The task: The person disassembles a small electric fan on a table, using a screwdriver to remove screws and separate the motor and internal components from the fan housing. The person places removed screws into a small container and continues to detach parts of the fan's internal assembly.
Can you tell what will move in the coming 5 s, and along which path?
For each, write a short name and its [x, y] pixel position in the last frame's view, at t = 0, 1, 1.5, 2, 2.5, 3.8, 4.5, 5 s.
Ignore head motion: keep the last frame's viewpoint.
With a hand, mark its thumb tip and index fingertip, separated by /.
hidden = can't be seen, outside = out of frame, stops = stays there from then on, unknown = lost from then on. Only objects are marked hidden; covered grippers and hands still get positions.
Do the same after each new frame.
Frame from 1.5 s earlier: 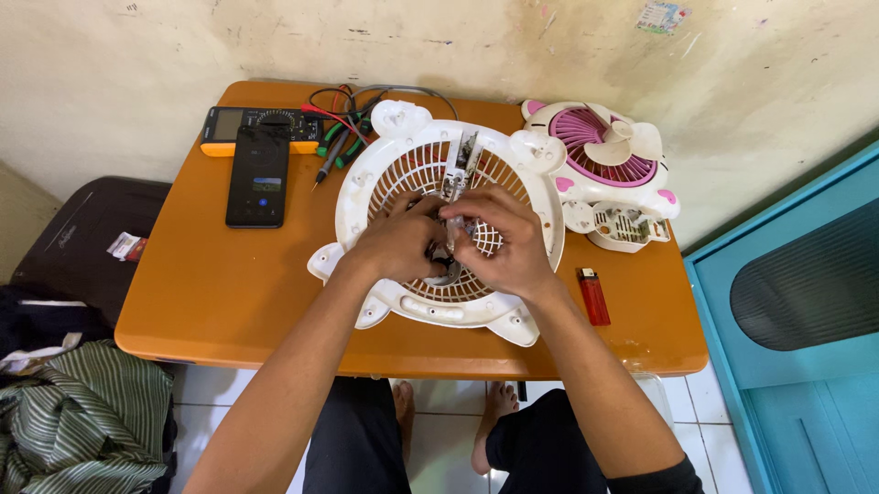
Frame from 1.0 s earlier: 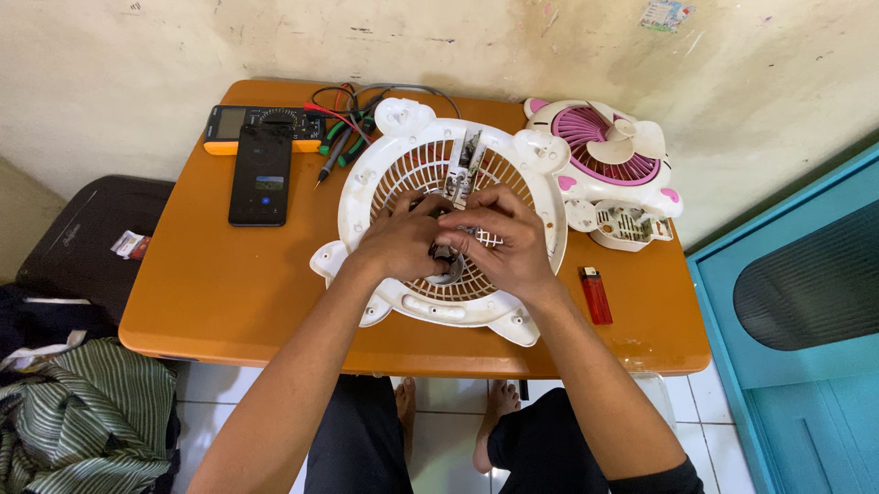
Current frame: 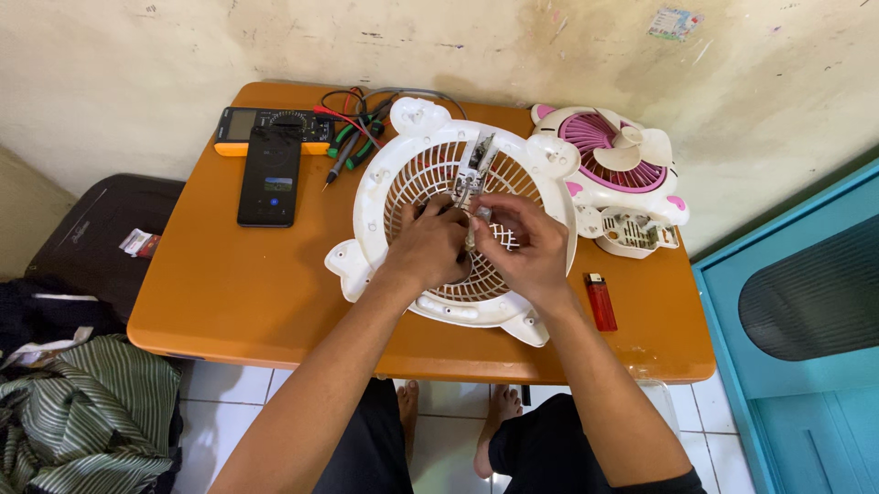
white plastic fan housing: [463, 222] [464, 220] [465, 216] [457, 211] [458, 204] [492, 211] stops
clear and yellow screwdriver: [474, 226] [473, 230] [472, 231] [533, 214] [516, 236] [699, 428] [716, 441] [674, 387]
dark fan motor with wires: [420, 209] [423, 207] [423, 204] hidden hidden [464, 226] stops
left hand: [462, 271]/[465, 237] [453, 276]/[474, 248] [462, 258]/[468, 231] [462, 255]/[456, 234] [474, 228]/[463, 216] [648, 420]/[653, 404] [666, 430]/[667, 421] [628, 375]/[628, 358]
right hand: [474, 225]/[481, 198] [458, 249]/[465, 226] [475, 221]/[480, 204] [551, 166]/[556, 155] [522, 194]/[524, 180] [657, 415]/[644, 413] [685, 433]/[681, 423] [690, 369]/[672, 324]

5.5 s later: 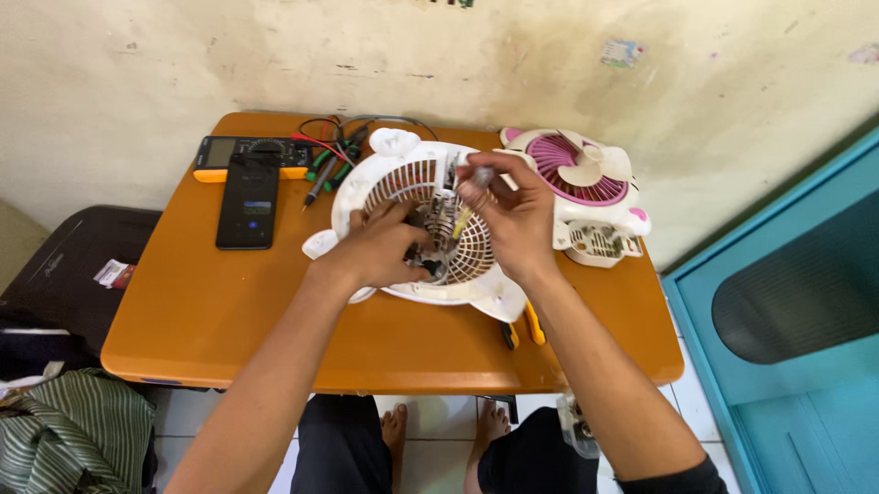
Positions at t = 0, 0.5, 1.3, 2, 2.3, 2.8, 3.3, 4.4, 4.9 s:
white plastic fan housing: [427, 222] [444, 228] [442, 232] [441, 229] [441, 228] [441, 230] [442, 230] [433, 227] [449, 226]
clear and yellow screwdriver: [468, 206] [442, 235] [432, 251] [433, 255] [430, 256] [430, 256] [429, 258] hidden hidden
left hand: [426, 280]/[433, 249] [411, 284]/[432, 257] [408, 261]/[432, 241] [405, 272]/[424, 269] [407, 271]/[421, 268] [409, 274]/[423, 266] [408, 274]/[421, 269] [401, 261]/[415, 228] [410, 252]/[423, 225]
right hand: [460, 189]/[469, 161] [443, 240]/[438, 218] [444, 255]/[432, 235] [453, 249]/[432, 233] [452, 251]/[431, 234] [453, 250]/[430, 234] [458, 257]/[426, 242] [392, 236]/[411, 264] [378, 255]/[387, 265]

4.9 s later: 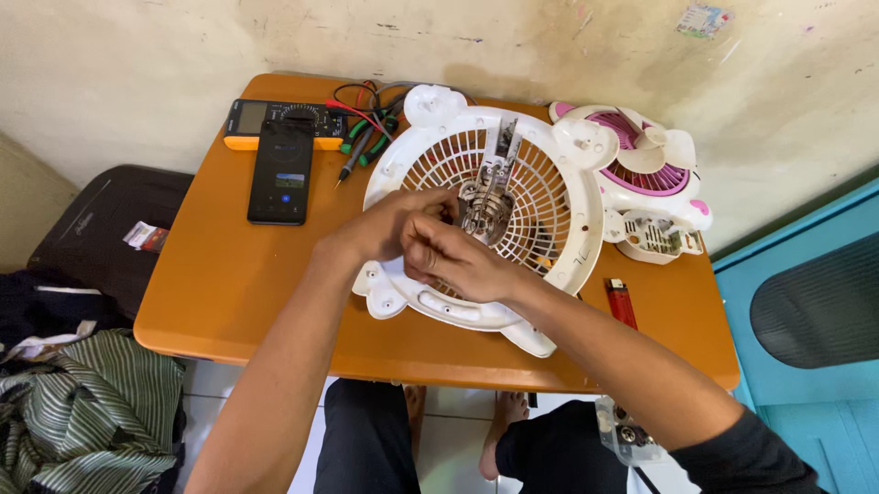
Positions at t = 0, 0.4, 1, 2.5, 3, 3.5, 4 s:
dark fan motor with wires: [444, 213] [425, 217] hidden [444, 209] stops
left hand: [440, 243]/[454, 214] [427, 250]/[448, 219] [433, 262]/[439, 232] [433, 262]/[452, 221] [435, 270]/[449, 222] [436, 266]/[455, 232] [435, 270]/[441, 240]
right hand: [411, 251]/[419, 261] [413, 273]/[402, 246] [426, 268]/[423, 239] [441, 258]/[436, 236] [460, 248]/[447, 224] [446, 261]/[442, 232] [462, 239]/[453, 220]

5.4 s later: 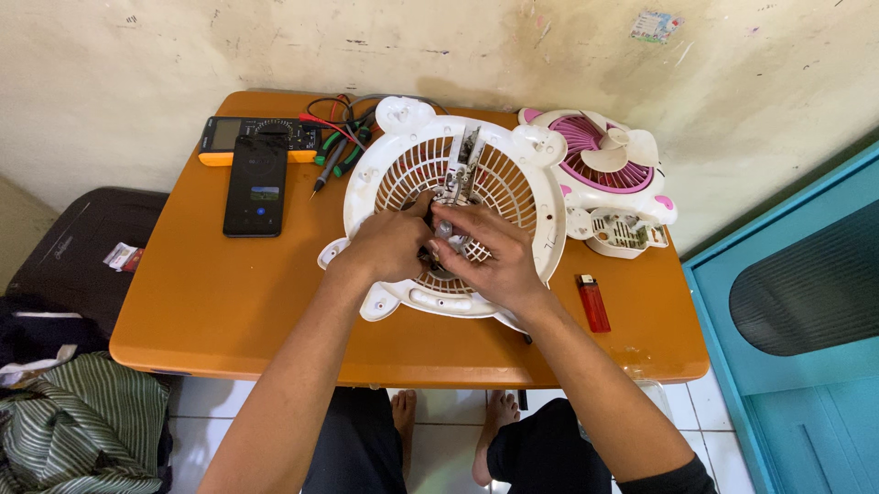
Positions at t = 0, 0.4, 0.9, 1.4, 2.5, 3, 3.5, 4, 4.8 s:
clear and yellow screwdriver: [442, 236] [440, 241] [446, 239] [442, 245] [437, 255] [441, 240] [445, 242] [470, 230] [555, 246]
left hand: [421, 270]/[434, 246] [421, 272]/[434, 254] [415, 271]/[430, 257] [419, 271]/[431, 256] [421, 270]/[431, 244] [420, 266]/[430, 251] [422, 273]/[433, 255] [437, 283]/[443, 259] [456, 263]/[463, 247]
right hand: [435, 248]/[437, 209] [442, 244]/[438, 215] [449, 239]/[448, 213] [446, 247]/[440, 224] [429, 274]/[428, 251] [435, 254]/[438, 222] [443, 246]/[446, 217] [478, 221]/[485, 197] [552, 195]/[539, 185]

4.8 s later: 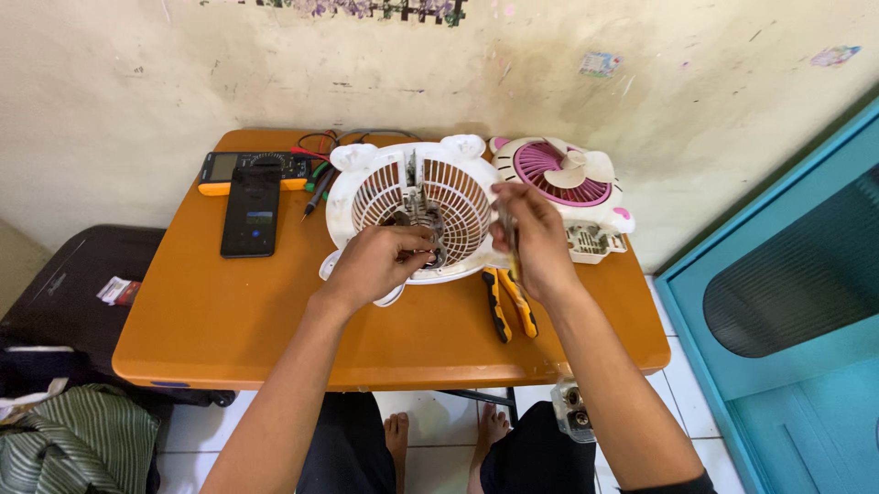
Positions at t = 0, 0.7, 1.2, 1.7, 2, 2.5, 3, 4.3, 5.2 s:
white plastic fan housing: [416, 213] [416, 213] [416, 213] [416, 213] [416, 213] [425, 212] [436, 217] [429, 233] [452, 242]
clear and yellow screwdriver: [511, 240] [633, 407] [665, 426] [659, 426] [621, 409] [549, 354] [485, 305] [515, 294] [498, 328]
dark fan motor with wires: [398, 222] [398, 222] [398, 222] [398, 222] [398, 222] [398, 222] [398, 222] [497, 209] [460, 250]
left hand: [428, 260]/[433, 246] [586, 400]/[585, 394] [623, 428]/[619, 420] [620, 420]/[617, 411] [574, 399]/[578, 388] [464, 287]/[459, 253] [444, 331]/[446, 313] [434, 337]/[430, 324] [445, 281]/[447, 270]
right hand: [504, 196]/[494, 189] [602, 405]/[603, 399] [633, 423]/[640, 422] [633, 420]/[633, 417] [592, 397]/[594, 392] [481, 288]/[481, 259] [454, 317]/[470, 304] [526, 207]/[507, 230] [486, 246]/[472, 261]

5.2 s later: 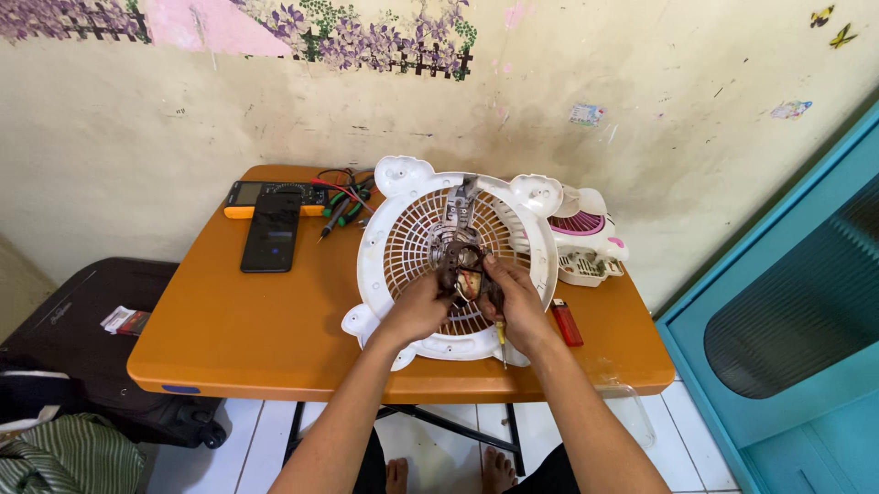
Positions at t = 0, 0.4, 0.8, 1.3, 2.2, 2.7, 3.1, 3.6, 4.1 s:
white plastic fan housing: [457, 265] [455, 265] [456, 257] [445, 246] stops
clear and yellow screwdriver: [501, 333] [490, 334] [486, 331] [502, 330] [511, 351] [513, 342] [511, 343] [509, 341] [500, 345]
dark fan motor with wires: [466, 270] [482, 264] [478, 271] [479, 275] [481, 293] [496, 265] [500, 265] [495, 272] [478, 273]
left hand: [453, 296]/[453, 288] [448, 278]/[459, 284] [453, 296]/[454, 283] [461, 310]/[445, 279] [436, 297]/[433, 291] [446, 297]/[448, 273] [452, 297]/[451, 271] [457, 294]/[459, 270] [449, 292]/[455, 270]
right hand: [490, 259]/[478, 274] [507, 253]/[487, 270] [503, 254]/[481, 273] [503, 252]/[488, 267] [508, 279]/[488, 280] [520, 264]/[504, 279] [518, 265]/[502, 280] [517, 269]/[500, 282] [505, 266]/[484, 280]

